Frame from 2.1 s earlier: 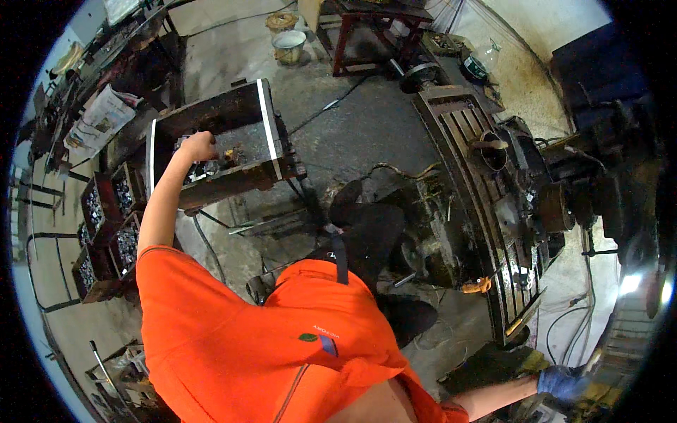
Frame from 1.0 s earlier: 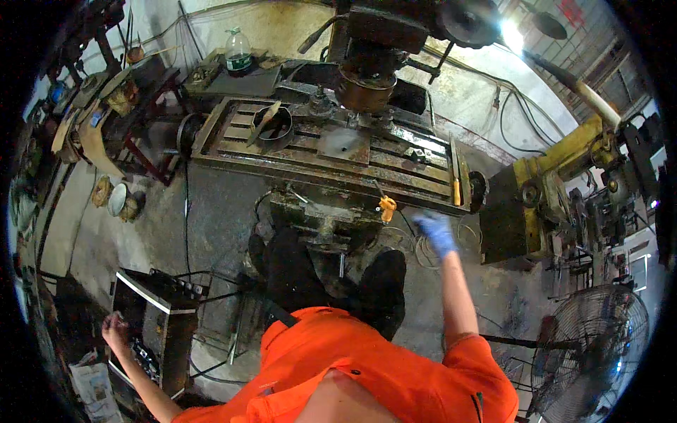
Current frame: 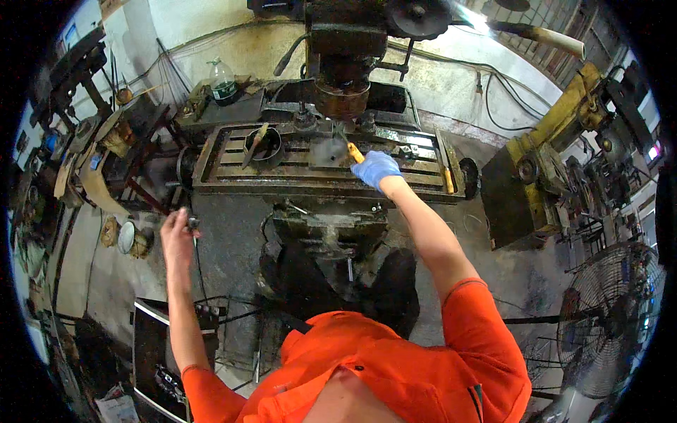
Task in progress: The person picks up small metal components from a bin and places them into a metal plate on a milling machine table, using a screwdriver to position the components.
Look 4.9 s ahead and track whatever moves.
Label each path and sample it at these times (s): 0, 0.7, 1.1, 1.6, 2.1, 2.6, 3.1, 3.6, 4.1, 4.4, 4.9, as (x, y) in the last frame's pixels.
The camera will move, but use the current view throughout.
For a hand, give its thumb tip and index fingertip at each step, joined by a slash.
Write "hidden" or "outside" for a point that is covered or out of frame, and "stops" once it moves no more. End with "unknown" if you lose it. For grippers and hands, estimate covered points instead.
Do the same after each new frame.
orange air blow gun with metal nozzle: (354, 153) (412, 172) (380, 201) (382, 207) stops
small shiny metal component: (193, 223) (323, 146) (326, 146) (334, 133) (335, 131) (331, 133) (330, 132) hidden hidden hidden hidden
milling machine feed lever: (540, 35) (540, 35) (540, 35) (540, 35) (525, 17) (494, 73) (490, 90) (487, 99) (499, 113) (492, 108) (510, 108)
left hand: (187, 209)/(191, 213) (326, 152)/(323, 145) (324, 152)/(322, 145) (334, 141)/(333, 132) (333, 137)/(326, 129) (331, 137)/(320, 136) (331, 137)/(322, 135) (229, 202)/(232, 188) (136, 321)/(129, 313) (168, 379)/(158, 372) (189, 369)/(189, 368)
right hand: (356, 170)/(370, 171) (406, 194)/(410, 196) (377, 211)/(381, 202) (425, 212)/(427, 205) (583, 40)/(575, 24) (558, 116)/(536, 108) (544, 133)/(524, 131) (525, 138)/(512, 139) (515, 138)/(513, 134) (503, 130)/(513, 127) (525, 133)/(523, 121)

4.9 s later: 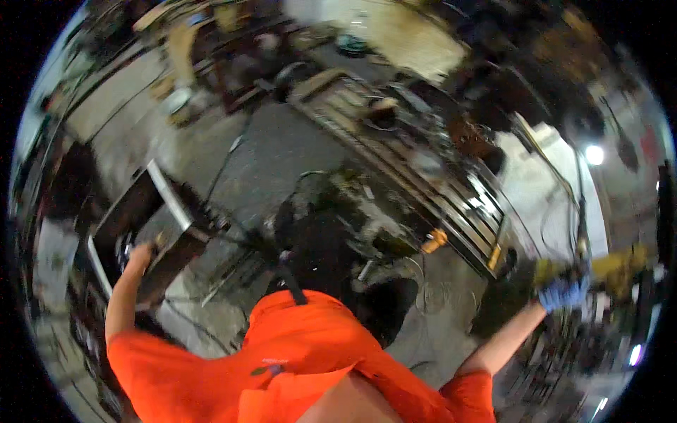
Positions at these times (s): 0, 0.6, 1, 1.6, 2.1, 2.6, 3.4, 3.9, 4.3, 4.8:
orange air blow gun with metal nozzle: (435, 240) (435, 240) (435, 240) (435, 240) (428, 237) (468, 227) (409, 260) (321, 216) (351, 223) (459, 216)
small shiny metal component: hidden hidden hidden hidden hidden hidden hidden (274, 149) (317, 153) (428, 155)
milling machine feed lever: (582, 241) (599, 223) (627, 216) (644, 203) stops
left hand: (153, 252)/(153, 250) (140, 265)/(138, 267) (140, 265)/(138, 267) (154, 240)/(151, 242) (156, 237)/(153, 238) (157, 241)/(154, 238) (143, 217)/(144, 217) (267, 145)/(271, 138) (315, 152)/(307, 152) (423, 165)/(416, 155)
right hand: (578, 267)/(583, 258) (612, 274)/(607, 249) (644, 253)/(648, 235) (476, 267)/(477, 266) (412, 240)/(413, 241) (451, 239)/(465, 232) (401, 279)/(411, 276) (324, 236)/(345, 237) (354, 245)/(368, 247) (445, 233)/(453, 245)

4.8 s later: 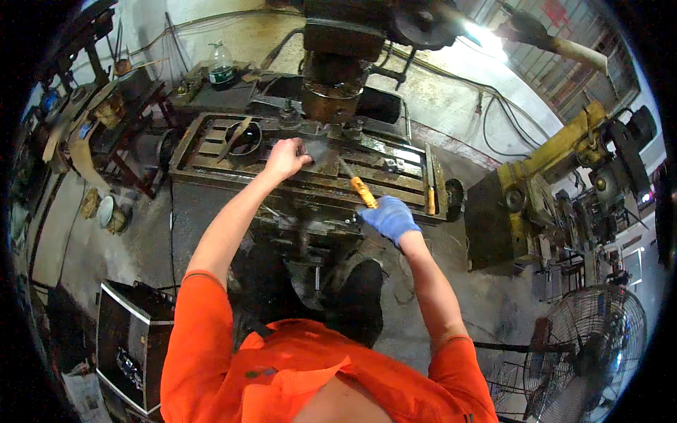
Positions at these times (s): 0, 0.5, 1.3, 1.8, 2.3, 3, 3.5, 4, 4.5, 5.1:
orange air blow gun with metal nozzle: (362, 189) (359, 208) (360, 219) stops
small shiny metal component: (305, 149) (322, 138) (318, 132) (321, 134) (325, 134) (325, 134) (325, 134) (325, 134) hidden hidden
wooden-handled oil brush: (235, 137) (235, 137) (235, 137) (235, 137) (235, 137) (294, 131) (309, 137) (310, 137) (308, 145) (314, 141)
milling machine feed lever: (559, 45) (559, 45) (559, 45) (495, 114) (498, 115) (501, 118) (494, 122) (485, 128) (486, 133) (501, 125)
left hand: (309, 159)/(299, 154) (319, 145)/(318, 136) (320, 142)/(316, 132) (321, 141)/(309, 136) (269, 141)/(266, 120) (286, 134)/(287, 132) (298, 139)/(297, 134) (297, 141)/(296, 137) (291, 155)/(294, 150) (297, 154)/(297, 148)
right hand: (359, 212)/(379, 217) (353, 222)/(358, 214) (579, 97)/(569, 74) (554, 171)/(533, 161) (548, 175)/(525, 169) (547, 168)/(526, 155) (535, 179)/(516, 168) (520, 183)/(502, 166) (519, 184)/(497, 178) (541, 165)/(529, 153)

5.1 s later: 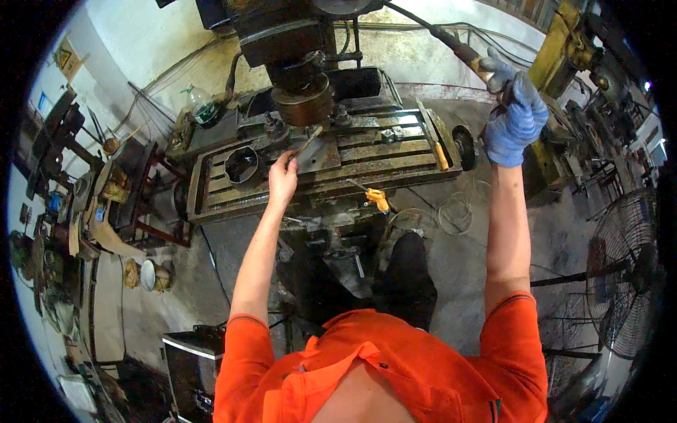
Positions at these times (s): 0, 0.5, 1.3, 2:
orange air blow gun with metal nozzle: (377, 198) (377, 198) (377, 198) (368, 173)
wooden-handled oil brush: (307, 142) (309, 137) (235, 159) (237, 165)
milling machine feed lever: (465, 55) (491, 13) outside outside
left hand: (295, 160)/(293, 155) (296, 153)/(294, 147) (231, 178)/(226, 172) (197, 254)/(196, 249)
right hand: (521, 80)/(504, 72) (548, 28)/(538, 20) (414, 183)/(414, 183) (365, 193)/(380, 181)

